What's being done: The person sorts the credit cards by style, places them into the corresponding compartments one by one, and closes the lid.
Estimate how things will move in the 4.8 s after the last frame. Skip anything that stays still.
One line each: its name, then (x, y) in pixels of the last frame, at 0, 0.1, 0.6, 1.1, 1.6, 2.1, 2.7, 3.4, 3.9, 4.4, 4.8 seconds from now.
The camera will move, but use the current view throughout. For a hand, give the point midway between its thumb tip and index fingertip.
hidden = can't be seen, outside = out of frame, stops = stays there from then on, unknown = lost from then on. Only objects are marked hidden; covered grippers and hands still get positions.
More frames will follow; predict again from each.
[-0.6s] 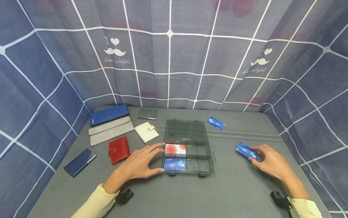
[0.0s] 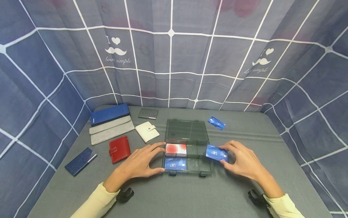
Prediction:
blue VIP card: (217, 153) (212, 155) (191, 162) (180, 162) (176, 162) stops
right hand: (220, 157) (215, 158) (194, 164) (183, 165) (178, 165) (176, 167) (193, 145) (218, 126) (219, 125) (220, 128) (222, 129)

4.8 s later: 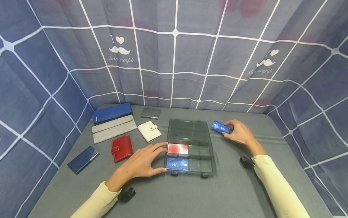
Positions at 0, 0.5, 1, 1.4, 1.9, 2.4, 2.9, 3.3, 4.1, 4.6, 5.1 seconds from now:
blue VIP card: (221, 128) (213, 134) (197, 151) (187, 161) (177, 163) (177, 163) (177, 163) (177, 163) (177, 163) hidden hidden
translucent gray card box with hinged lid: (190, 148) (190, 148) (190, 148) (190, 148) (190, 148) (190, 148) (189, 147) (189, 145) (190, 156) stops
left hand: (165, 162) (166, 162) (166, 162) (166, 162) (166, 162) (168, 152) (169, 129) (165, 122) (171, 170) (172, 165) (174, 167)
right hand: (224, 130) (216, 137) (200, 154) (190, 164) (180, 166) (187, 155) (212, 129) (216, 127) (214, 169) (207, 172) (206, 172)

